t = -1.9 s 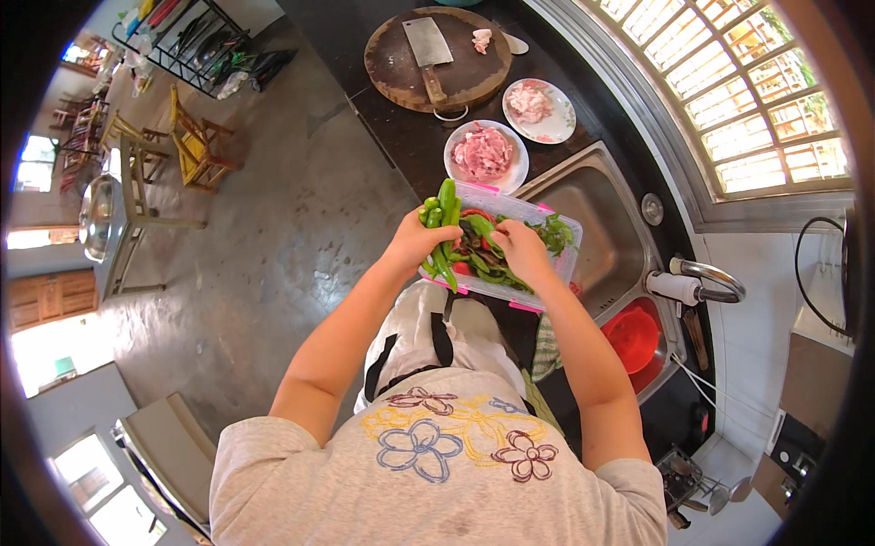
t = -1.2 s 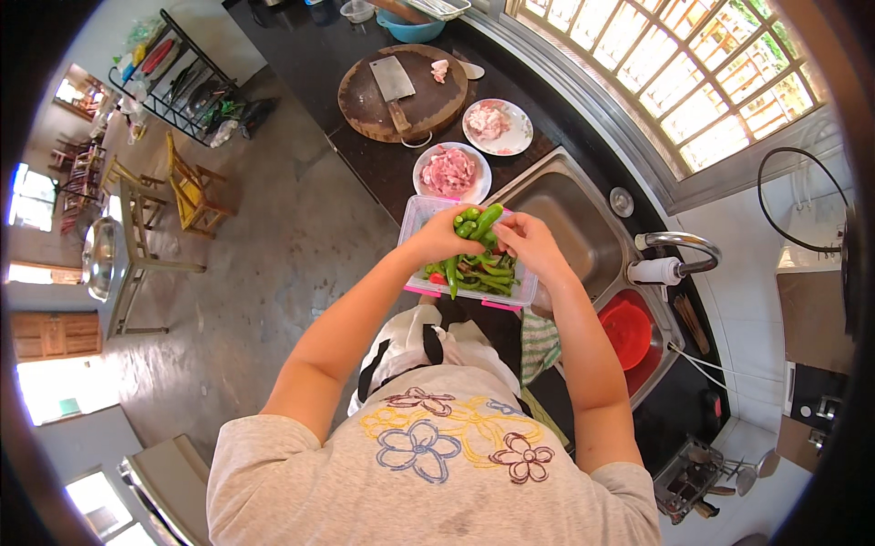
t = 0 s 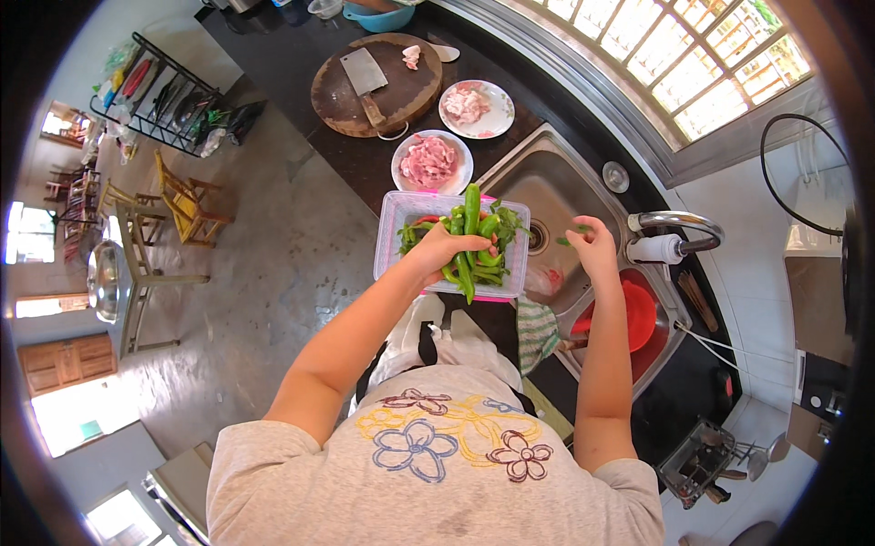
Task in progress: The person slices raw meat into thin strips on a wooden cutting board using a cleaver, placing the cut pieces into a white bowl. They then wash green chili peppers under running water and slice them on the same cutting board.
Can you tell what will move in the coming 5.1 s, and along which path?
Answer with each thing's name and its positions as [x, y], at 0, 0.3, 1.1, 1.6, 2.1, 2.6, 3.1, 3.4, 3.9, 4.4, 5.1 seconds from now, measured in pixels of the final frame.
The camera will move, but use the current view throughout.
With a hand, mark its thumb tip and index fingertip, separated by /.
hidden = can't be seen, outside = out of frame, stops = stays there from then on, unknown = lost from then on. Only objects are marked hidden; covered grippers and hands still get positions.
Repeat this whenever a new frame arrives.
white plastic basket with pink handles: [451, 246] [451, 246] [451, 246] [451, 246] [461, 248] [332, 163] [284, 57] [277, 64] stops
bunch of green chili peppers: [468, 240] [473, 246] [453, 255] [444, 254] [396, 246] [260, 163] [238, 140] [285, 127] [545, 222] [582, 230] [576, 232]
left hand: [487, 242]/[490, 223] [490, 258]/[503, 232] [471, 261]/[480, 242] [456, 246]/[465, 237] [402, 233]/[414, 226] [262, 153]/[266, 143] [240, 131]/[242, 125] [289, 117]/[294, 107] [556, 225]/[560, 219] [593, 233]/[593, 233] [588, 230]/[589, 229]
right hand: [569, 230]/[573, 223] [536, 216]/[533, 218] [485, 222]/[493, 223] [491, 233]/[485, 221] [508, 280]/[510, 247] [386, 180]/[395, 153] [303, 47]/[313, 29] [336, 107]/[346, 98] [645, 286]/[643, 284] [650, 281]/[646, 278] [631, 259]/[621, 252]

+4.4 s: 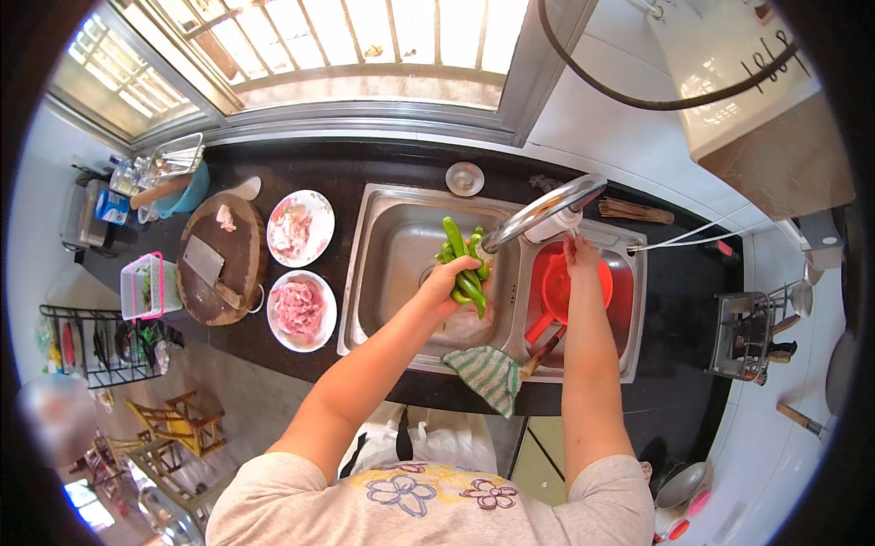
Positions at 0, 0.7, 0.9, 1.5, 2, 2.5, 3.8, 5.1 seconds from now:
bunch of green chili peppers: [463, 265] [462, 268] [468, 275] [459, 273] [472, 285] [468, 288] [477, 273] [467, 277]
left hand: [475, 261]/[478, 256] [470, 259]/[473, 253] [475, 257]/[478, 258] [466, 258]/[464, 258] [484, 284]/[484, 263] [475, 267]/[470, 260] [473, 253]/[480, 252] [443, 222]/[458, 241]
right hand: [579, 231]/[574, 231] [539, 240]/[526, 239] [476, 254]/[473, 248] [459, 251]/[464, 245] [496, 237]/[499, 233] [483, 249]/[481, 251] [479, 260]/[487, 250] [478, 275]/[488, 256]

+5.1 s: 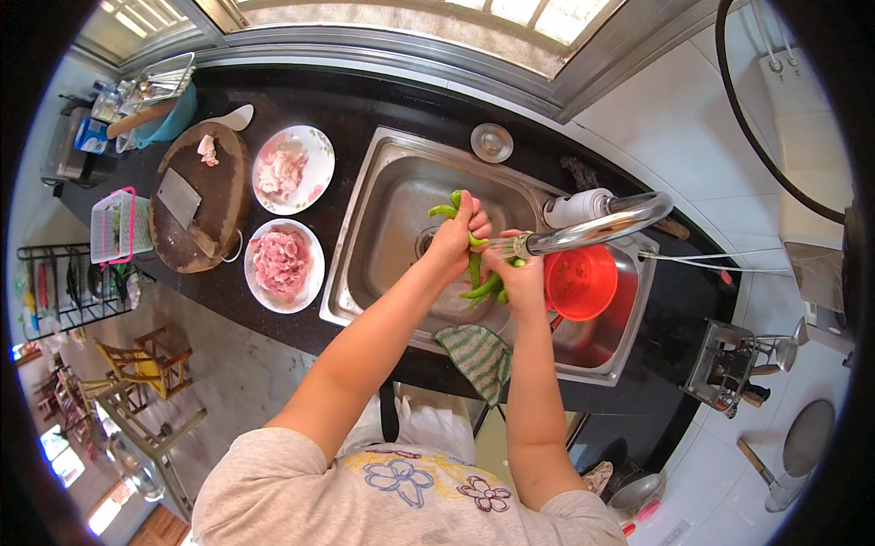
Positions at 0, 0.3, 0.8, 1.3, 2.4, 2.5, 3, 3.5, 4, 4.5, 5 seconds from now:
bunch of green chili peppers: [477, 254] [478, 259] [485, 255] [481, 253] [482, 238] [483, 244] [475, 253] [485, 269] [192, 228] [173, 206] [168, 199]
cleaver with wooden handle: [180, 202] [180, 202] [180, 202] [180, 202] [180, 202] [180, 202] [180, 202] [180, 202] [180, 202] [179, 185] [176, 177]
left hand: [462, 189]/[474, 213] [442, 182]/[467, 206] [492, 241]/[496, 228] [502, 260]/[493, 212] [499, 248]/[501, 232] [496, 252]/[497, 233] [484, 268]/[462, 230] [482, 280]/[473, 243] [211, 235]/[186, 207] [180, 218]/[173, 184] [177, 209]/[171, 176]
right hand: [489, 254]/[503, 235] [473, 266]/[489, 240] [504, 218]/[500, 227] [522, 221]/[502, 203] [595, 243]/[584, 234] [611, 239]/[593, 224] [593, 248]/[582, 234] [479, 267]/[491, 255] [231, 236]/[231, 218] [219, 213]/[218, 176] [212, 207]/[221, 201]

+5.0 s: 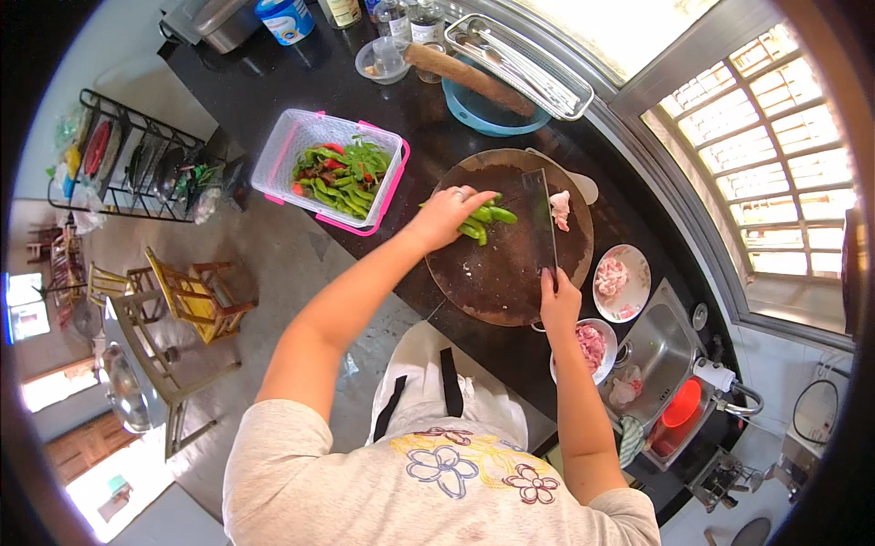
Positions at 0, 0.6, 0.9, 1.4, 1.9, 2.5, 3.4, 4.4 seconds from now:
cleaver with wooden handle: [541, 224] [550, 253] [563, 251] [564, 268] [557, 284] [588, 299] [588, 299] [542, 269]
single green chili pepper: hidden [536, 141] [536, 141] [596, 195] [647, 252] [696, 384] [685, 376] [506, 299]
left hand: [464, 225]/[494, 193] [476, 251]/[480, 238] [513, 229]/[518, 220] [535, 147]/[532, 145] [636, 253]/[639, 246] [688, 374]/[690, 368] [681, 362]/[670, 375] [492, 296]/[498, 290]
right hand: [547, 271]/[549, 266] [554, 297]/[555, 293] [558, 301]/[557, 299] [529, 327]/[555, 309] [518, 312]/[539, 301] [695, 377]/[707, 372] [710, 383]/[708, 376] [509, 307]/[540, 274]

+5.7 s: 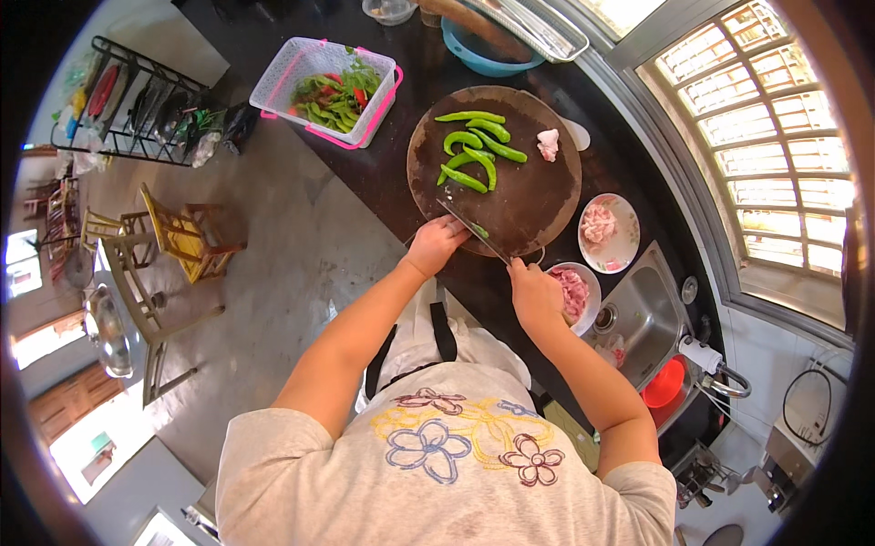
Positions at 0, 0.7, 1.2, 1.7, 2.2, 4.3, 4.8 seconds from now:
cleaver with wooden handle: [473, 231] [466, 218] [466, 211] [458, 199] [449, 200] [512, 229] [493, 231]
right hand: [513, 273]/[517, 268] [498, 257]/[506, 258] [499, 252]/[509, 255] [489, 237]/[498, 239] [484, 239]/[493, 242] [531, 271]/[536, 274] [525, 272]/[535, 274]

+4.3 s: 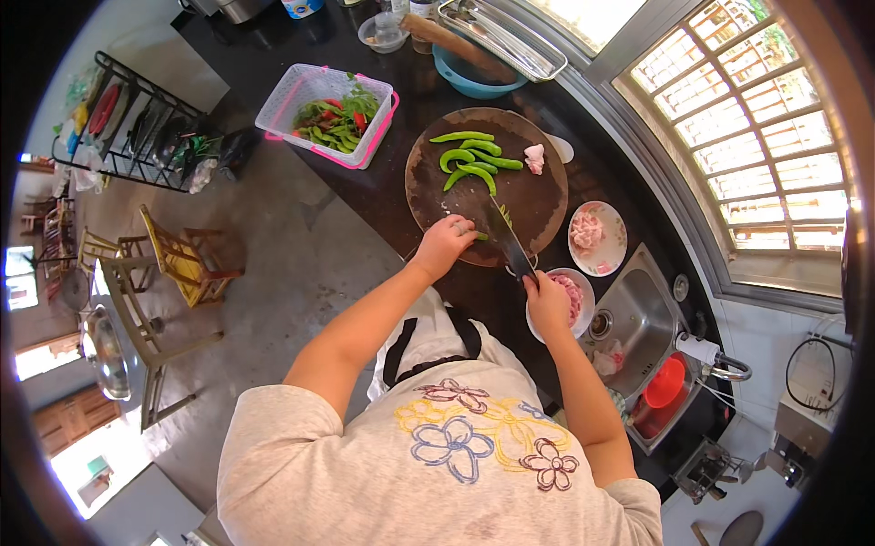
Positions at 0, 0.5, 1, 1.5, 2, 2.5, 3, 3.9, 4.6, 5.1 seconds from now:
cleaver with wooden handle: [507, 238] [491, 240] [486, 230] [481, 228] [471, 219] [480, 225] [485, 213] [483, 224] [511, 220] [494, 248]
single green chili pepper: [479, 236] [474, 236] [472, 230] [470, 229] [466, 225] [464, 219] [470, 217] [460, 207] [480, 194] [480, 194]
left hand: [465, 242]/[473, 233] [463, 243]/[475, 238] [460, 244]/[469, 238] [461, 246]/[470, 240] [461, 247]/[470, 241] [457, 239]/[466, 233] [459, 235]/[467, 231] [453, 227]/[462, 222] [468, 213]/[479, 205] [456, 188]/[463, 180]
right hand: [527, 278]/[532, 282] [521, 279]/[530, 280] [511, 269]/[520, 270] [506, 266]/[515, 267] [495, 255]/[503, 258] [506, 260]/[514, 264] [505, 252]/[512, 253] [507, 261]/[515, 266] [524, 262]/[529, 265] [515, 285]/[519, 288]

